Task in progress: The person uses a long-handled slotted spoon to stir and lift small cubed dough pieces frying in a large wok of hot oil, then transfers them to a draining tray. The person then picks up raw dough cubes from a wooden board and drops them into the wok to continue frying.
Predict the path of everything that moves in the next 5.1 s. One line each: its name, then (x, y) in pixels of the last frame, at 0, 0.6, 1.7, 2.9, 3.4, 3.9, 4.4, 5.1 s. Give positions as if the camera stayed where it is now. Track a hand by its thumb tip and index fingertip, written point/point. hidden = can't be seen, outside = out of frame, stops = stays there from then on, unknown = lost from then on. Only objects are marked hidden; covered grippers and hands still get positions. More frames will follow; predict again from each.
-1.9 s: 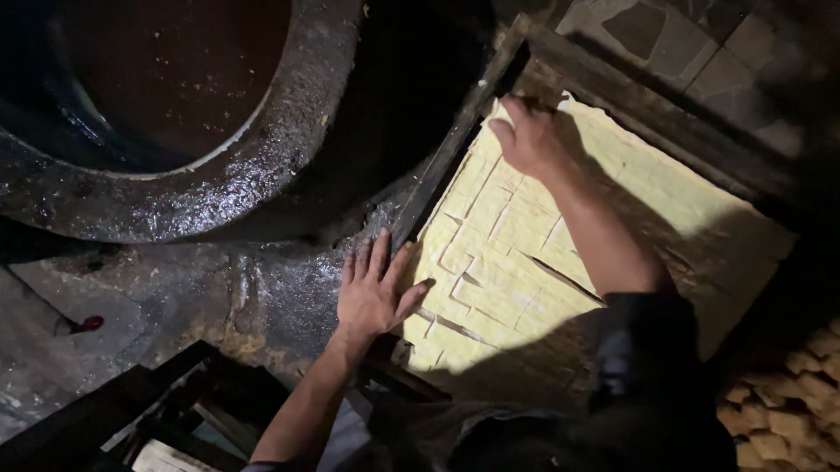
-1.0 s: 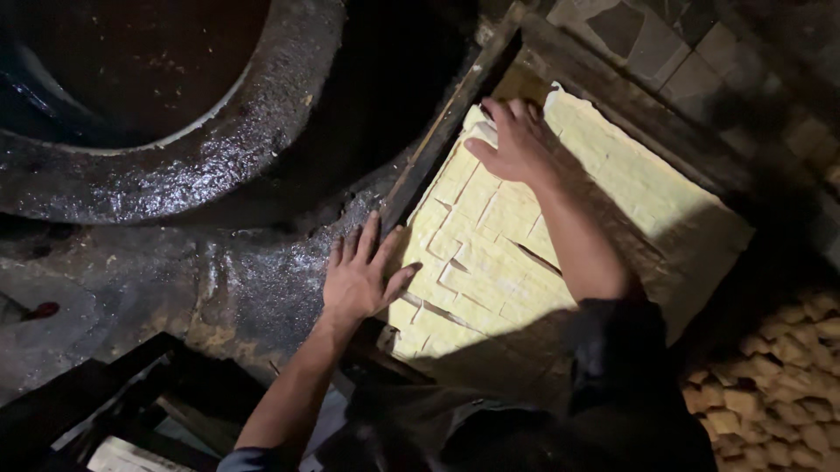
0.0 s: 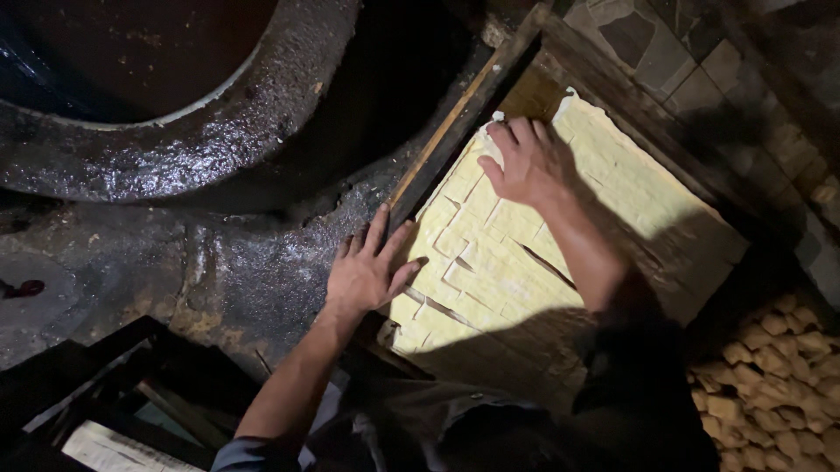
handful of pale dough cubes: (499, 135) (479, 153) (431, 213) (204, 63) hidden hidden hidden hidden
handful of pale dough cubes: hidden hidden hidden hidden (480, 180) (460, 196) (453, 201) (458, 207)
left hand: (415, 264)/(407, 222) (417, 265)/(408, 221) (394, 198)/(435, 180) (226, 72)/(202, 57) (396, 281)/(380, 230) (402, 280)/(386, 237) (401, 273)/(383, 233) (413, 277)/(403, 237)
right hand: (485, 162)/(496, 129) (467, 166)/(487, 119) (424, 234)/(470, 190) (511, 214)/(512, 200) (464, 181)/(472, 164) (446, 186)/(453, 160) (449, 200)/(455, 171) (453, 208)/(465, 177)

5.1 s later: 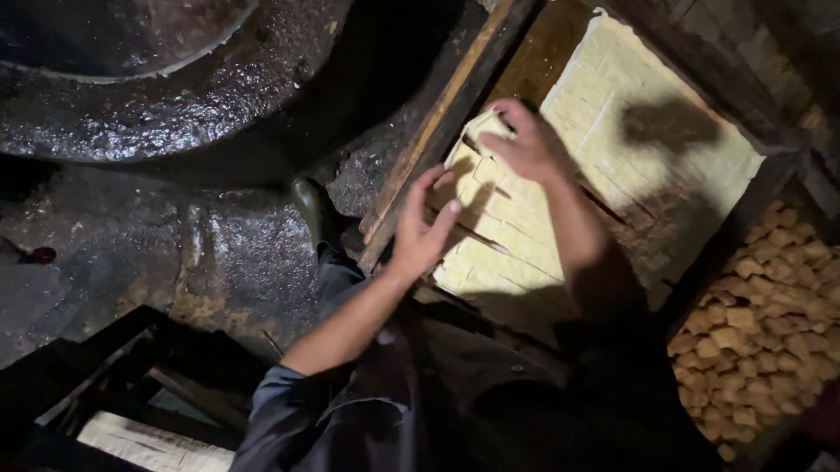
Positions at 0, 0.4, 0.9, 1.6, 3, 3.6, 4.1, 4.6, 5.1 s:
handful of pale dough cubes: (486, 139) (426, 195) (398, 220) (386, 228) (355, 236) (381, 231) (382, 227) (432, 202) (449, 205)
left hand: (457, 200)/(440, 165) (396, 183)/(436, 167) (339, 203)/(403, 188) (323, 212)/(397, 197) (286, 230)/(356, 205) (317, 215)/(385, 198) (317, 206)/(387, 192) (385, 177)/(425, 175) (417, 177)/(461, 173)
right hand: (482, 138)/(491, 108) (422, 219)/(449, 170) (459, 172)/(466, 154) (470, 153)/(474, 138) (429, 226)/(438, 183) (433, 256)/(441, 204) (428, 240)/(437, 206) (463, 233)/(454, 193) (454, 231)/(490, 184)

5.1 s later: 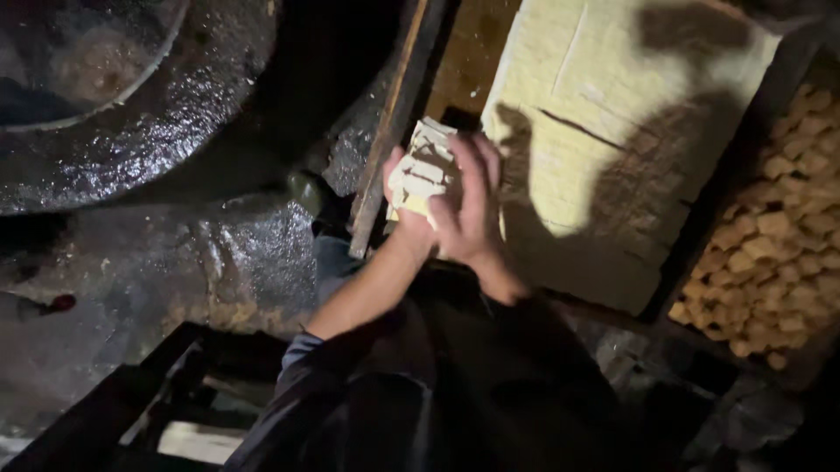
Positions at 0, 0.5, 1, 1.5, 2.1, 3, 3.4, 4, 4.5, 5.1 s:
handful of pale dough cubes: (425, 170) (360, 150) (193, 119) (127, 38) hidden hidden hidden hidden hidden hidden
handful of pale dough cubes: hidden hidden hidden hidden (430, 185) (429, 217) (417, 170) (436, 213) (422, 210) (423, 199)
left hand: (391, 147)/(435, 133) (300, 124)/(367, 101) (130, 112)/(168, 69) outside (261, 133)/(235, 110) (370, 245)/(342, 225) (382, 230)/(372, 208) (393, 211)/(424, 195) (412, 223)/(399, 199) (413, 219)/(385, 190)
right hand: (431, 198)/(458, 140) (417, 205)/(431, 184) (410, 215)/(401, 197) (454, 243)/(450, 231) (430, 192)/(421, 173) (436, 223)/(416, 208) (419, 180)/(411, 171) (440, 219)/(435, 195) (450, 213)/(428, 187) (451, 195)/(431, 174)

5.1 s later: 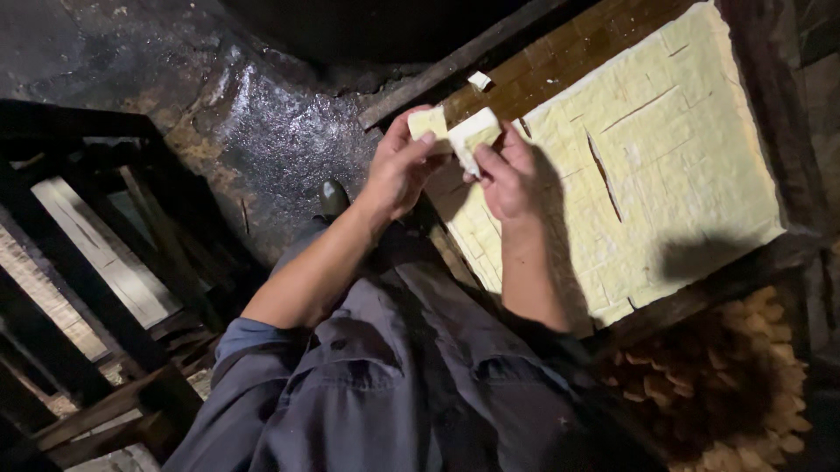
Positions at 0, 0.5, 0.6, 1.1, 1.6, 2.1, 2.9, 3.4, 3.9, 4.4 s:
handful of pale dough cubes: (453, 134) (378, 136) (388, 144) (394, 161) (412, 174) (426, 183) (435, 183) (438, 182) (442, 179) (483, 66)
left hand: (433, 140)/(428, 107) (347, 109)/(366, 100) (365, 117)/(381, 104) (384, 133)/(399, 126) (415, 155)/(422, 145) (429, 162)/(438, 153) (438, 162)/(447, 157) (441, 164)/(450, 156) (440, 154)/(453, 154) (470, 39)/(480, 36)
right hand: (478, 145)/(476, 119) (471, 91)/(485, 62) (469, 95)/(477, 77) (664, 9)/outside (674, 30)/(709, 6) (690, 19)/(701, 21) (619, 76)/(639, 56) (616, 67)/(642, 54) (611, 84)/(632, 66) (607, 66)/(594, 41)

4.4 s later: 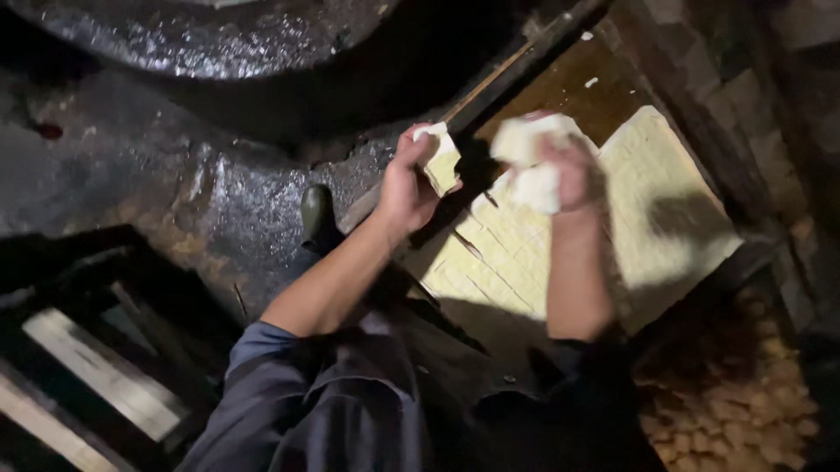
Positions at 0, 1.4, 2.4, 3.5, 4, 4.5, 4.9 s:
handful of pale dough cubes: (438, 156) outside hidden hidden hidden hidden hidden
handful of pale dough cubes: hidden hidden (557, 150) (507, 183) (508, 191) (503, 155) (468, 184)
left hand: (422, 138)/(430, 131) outside (464, 268)/(468, 204) (489, 207)/(481, 160) (508, 225)/(511, 168) (510, 173)/(510, 137) (444, 159)/(483, 164)
right hand: (546, 145)/(530, 124) (510, 215)/(529, 202) (555, 135)/(560, 127) (503, 197)/(520, 174) (496, 210)/(519, 177) (583, 168)/(589, 155) (479, 197)/(495, 175)

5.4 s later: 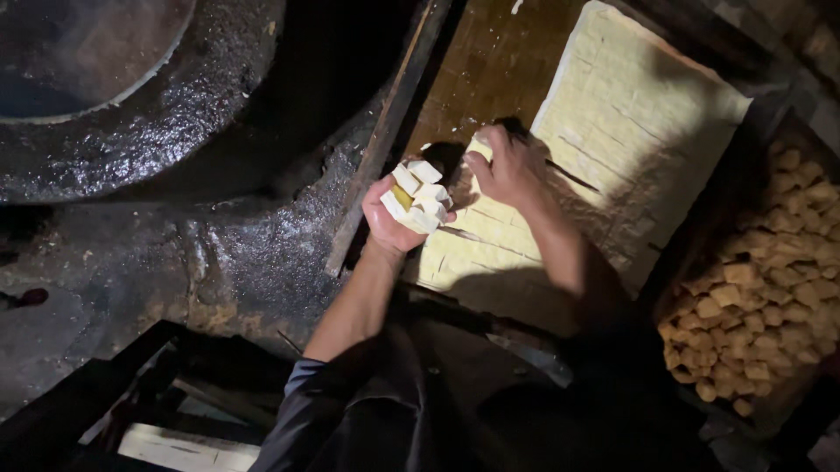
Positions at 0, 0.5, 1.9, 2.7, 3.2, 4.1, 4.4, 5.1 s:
handful of pale dough cubes: (416, 195) (419, 195) (402, 209) (373, 213) (399, 201) (118, 41) (164, 27) hidden
handful of pale dough cubes: hidden hidden (459, 205) (439, 247) (499, 222) (365, 214) (378, 212) (198, 94)
left hand: (385, 174)/(421, 160) (385, 171)/(419, 162) (360, 196)/(409, 180) (324, 196)/(383, 179) (351, 176)/(420, 176) outside/(131, 3) (164, 25)/outside (180, 90)/(167, 34)
right hand: (470, 153)/(482, 133) (494, 155)/(490, 132) (455, 203)/(461, 180) (434, 251)/(448, 219) (532, 208)/(497, 187) (398, 199)/(392, 174) (399, 208)/(410, 182) (421, 241)/(439, 213)

